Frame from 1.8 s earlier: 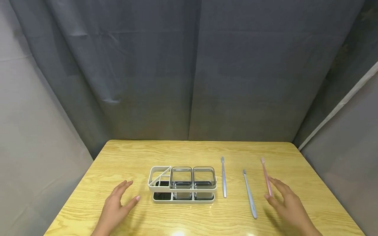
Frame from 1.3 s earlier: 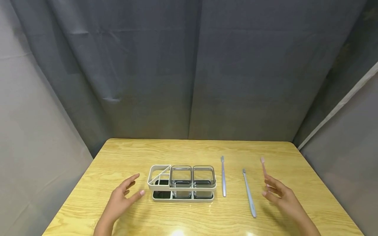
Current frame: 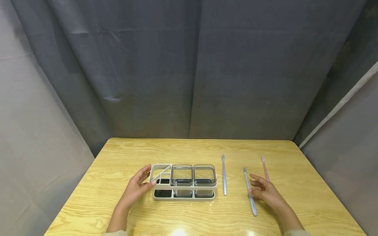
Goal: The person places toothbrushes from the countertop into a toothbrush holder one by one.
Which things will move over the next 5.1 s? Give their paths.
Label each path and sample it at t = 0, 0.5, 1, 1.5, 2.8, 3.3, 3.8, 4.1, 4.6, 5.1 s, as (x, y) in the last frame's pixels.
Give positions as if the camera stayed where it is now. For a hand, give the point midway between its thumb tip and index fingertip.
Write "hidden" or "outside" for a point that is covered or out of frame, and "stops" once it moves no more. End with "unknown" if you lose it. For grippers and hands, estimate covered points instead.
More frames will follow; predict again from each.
light blue toothbrush: (250, 192) (250, 192) (249, 191) (250, 190) (243, 177) (238, 172) (229, 166) (222, 163) (211, 162) (200, 161)
right hand: (253, 180) (252, 182) (250, 183) (252, 183) (244, 169) (239, 164) (232, 161) (225, 159) (215, 159) (205, 158)

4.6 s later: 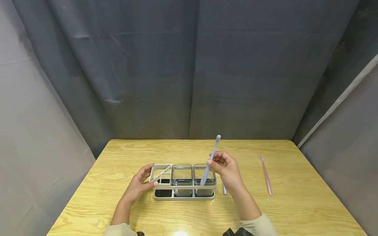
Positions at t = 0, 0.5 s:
light blue toothbrush: (210, 161) (199, 160)
right hand: (214, 158) (205, 157)

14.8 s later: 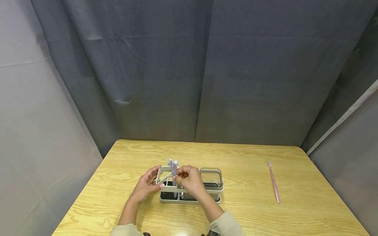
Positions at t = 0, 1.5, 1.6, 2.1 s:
right hand: (181, 176) (213, 170) (217, 170) (233, 167)

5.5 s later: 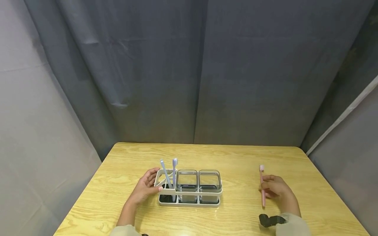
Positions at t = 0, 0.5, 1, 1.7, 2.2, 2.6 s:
pink toothbrush: (263, 186) (253, 178) (241, 174) (229, 175) (225, 167) (219, 168)
right hand: (265, 181) (260, 173) (252, 166) (242, 165) (235, 162) (227, 162)

